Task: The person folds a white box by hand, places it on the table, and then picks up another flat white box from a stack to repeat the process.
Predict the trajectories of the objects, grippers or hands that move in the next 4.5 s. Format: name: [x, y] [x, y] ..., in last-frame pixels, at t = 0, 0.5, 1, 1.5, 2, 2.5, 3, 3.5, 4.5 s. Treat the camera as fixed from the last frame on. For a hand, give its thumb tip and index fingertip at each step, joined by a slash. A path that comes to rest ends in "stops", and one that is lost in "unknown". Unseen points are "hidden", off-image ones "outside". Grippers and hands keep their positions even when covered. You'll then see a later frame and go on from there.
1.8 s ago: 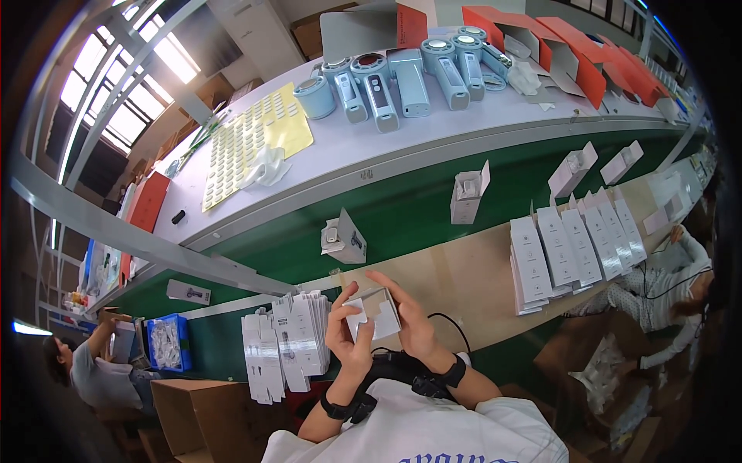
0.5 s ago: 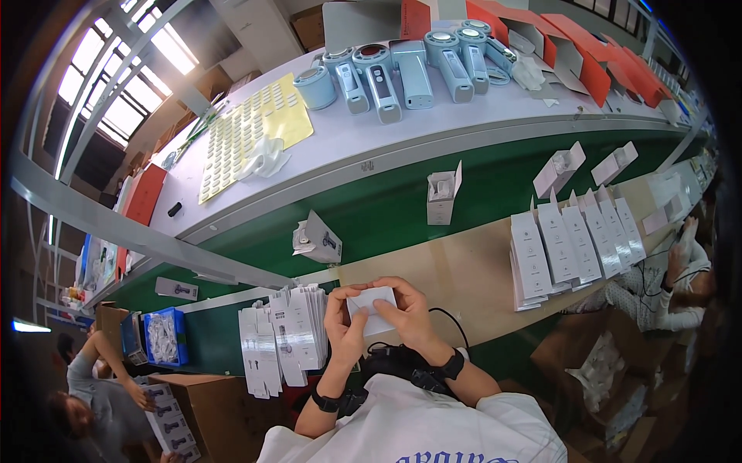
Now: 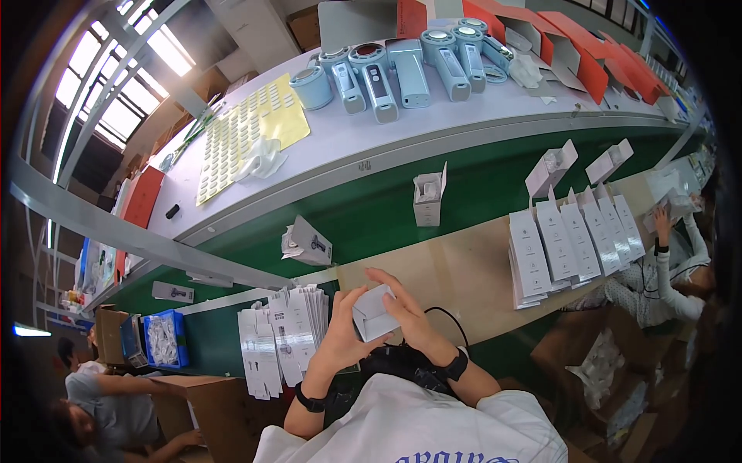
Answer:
white cardboard box: [376, 314] [371, 310] [501, 272] [501, 279] stops
white cardboard box: [300, 329] [300, 329] [300, 326] [334, 316] [354, 328] [343, 305] [379, 298] [372, 304] [375, 308]
left hand: [387, 336]/[365, 289] [409, 356]/[399, 325] [312, 326]/[283, 319] [361, 342]/[336, 303] [381, 358]/[369, 309] [368, 326]/[341, 293] [369, 312]/[353, 293] [362, 315]/[360, 291] [368, 306]/[360, 284]
right hand: [385, 295]/[371, 275] [401, 297]/[389, 285] [493, 301]/[497, 282] [398, 298]/[393, 285] [394, 325]/[382, 310] [405, 294]/[389, 275] [387, 305]/[393, 270] [392, 299]/[384, 268] [376, 307]/[381, 283]

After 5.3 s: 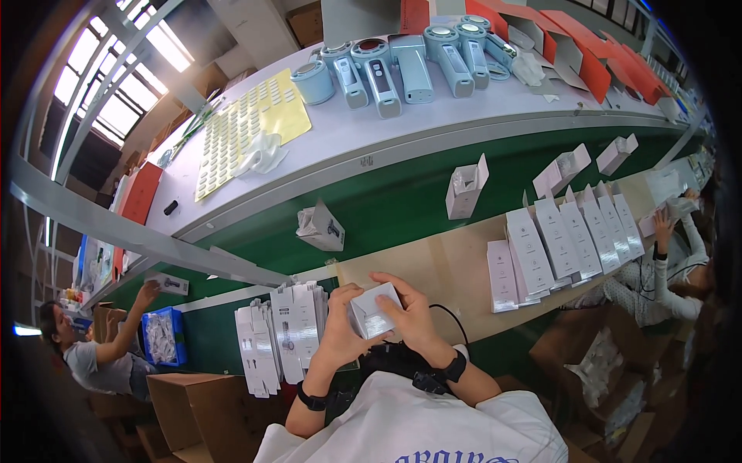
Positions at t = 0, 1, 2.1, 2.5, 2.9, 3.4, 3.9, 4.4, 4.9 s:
white cardboard box: [376, 311] [505, 265] [501, 270] stops
white cardboard box: [299, 326] [303, 322] [343, 326] [358, 321] [381, 295] [376, 299] [373, 304] stops
left hand: [386, 335]/[360, 288] [317, 322]/[283, 312] [372, 357]/[354, 305] [375, 349]/[356, 300] [383, 320]/[355, 294] [368, 313]/[350, 287] [364, 308]/[363, 290] [368, 306]/[365, 289] [372, 305]/[363, 284]
right hand: [380, 299]/[374, 277] [495, 301]/[503, 281] [388, 319]/[371, 309] [390, 299]/[380, 288] [390, 300]/[396, 261] [389, 296]/[391, 263] [393, 290]/[379, 266] [382, 304]/[378, 280] [379, 301]/[380, 282]

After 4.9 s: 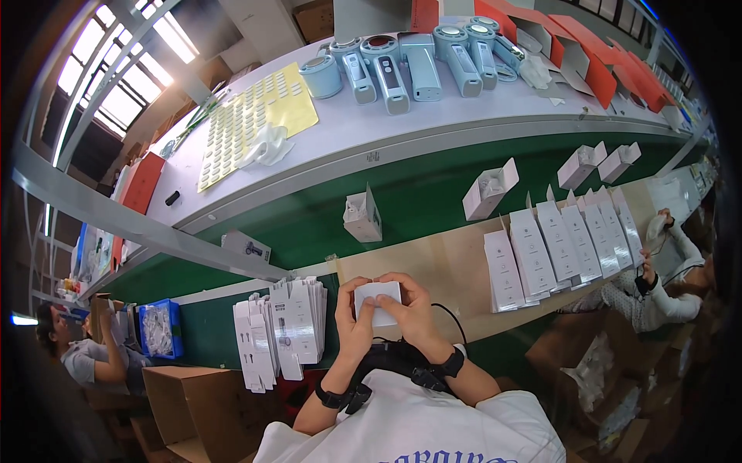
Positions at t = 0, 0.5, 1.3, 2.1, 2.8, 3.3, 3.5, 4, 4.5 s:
white cardboard box: [378, 304] [381, 309] [486, 261] [501, 272] stops
white cardboard box: [296, 325] [296, 325] [299, 321] [341, 307] [349, 325] [351, 322] [353, 323] [353, 299] [386, 292]
left hand: [372, 302]/[364, 281] [388, 331]/[371, 286] [312, 315]/[278, 307] [368, 333]/[333, 290] [394, 361]/[380, 294] [390, 355]/[373, 290] [390, 357]/[373, 291] [381, 315]/[340, 285] [373, 304]/[359, 284]
right hand: [380, 298]/[381, 279] [397, 291]/[387, 266] [494, 309]/[492, 285] [425, 308]/[428, 287] [410, 325]/[393, 306] [398, 318]/[390, 301] [398, 318]/[393, 304] [403, 302]/[390, 277] [392, 301]/[396, 269]

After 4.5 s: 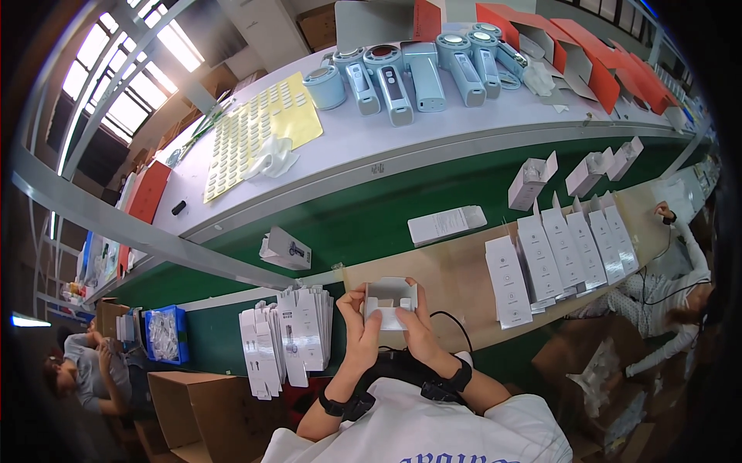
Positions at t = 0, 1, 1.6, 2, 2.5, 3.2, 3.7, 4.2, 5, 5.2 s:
white cardboard box: [390, 306] [381, 318] [381, 317] [388, 319] [392, 326] [470, 289] [485, 291] [484, 290] stops
white cardboard box: [301, 332] [301, 332] [301, 332] [301, 332] [301, 332] [301, 332] [301, 332] [271, 335] [262, 344] [282, 351]
white product box with open lid: [445, 226] [445, 226] [445, 226] [445, 226] [445, 226] [382, 239] [335, 218] [204, 251] stops
left hand: [379, 314]/[364, 294] [372, 317]/[374, 303] [382, 313]/[373, 295] [397, 336]/[377, 291] [402, 356]/[385, 301] [380, 256]/[377, 233] [355, 233]/[330, 222] [337, 289]/[303, 276] [343, 354]/[304, 315] [347, 375]/[321, 323]
right hand: [397, 311]/[401, 279] [392, 315]/[386, 291] [386, 315]/[385, 295] [392, 305]/[388, 287] [403, 304]/[392, 285] [457, 322]/[466, 294] [472, 329]/[480, 304] [480, 321]/[488, 298] [360, 314]/[359, 304] [368, 333]/[361, 323]

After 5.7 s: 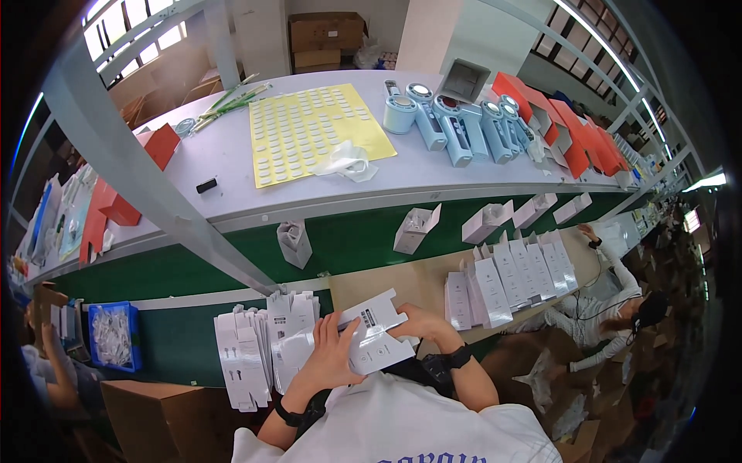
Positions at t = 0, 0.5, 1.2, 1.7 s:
white cardboard box: [362, 338] [344, 300] [394, 307] [401, 323]
left hand: [363, 376]/[356, 320] [356, 335]/[326, 301] [383, 329]/[367, 297] [388, 336]/[371, 300]
right hand: [386, 336]/[387, 324] [397, 302]/[378, 299] [393, 315]/[396, 285] [400, 320]/[397, 292]

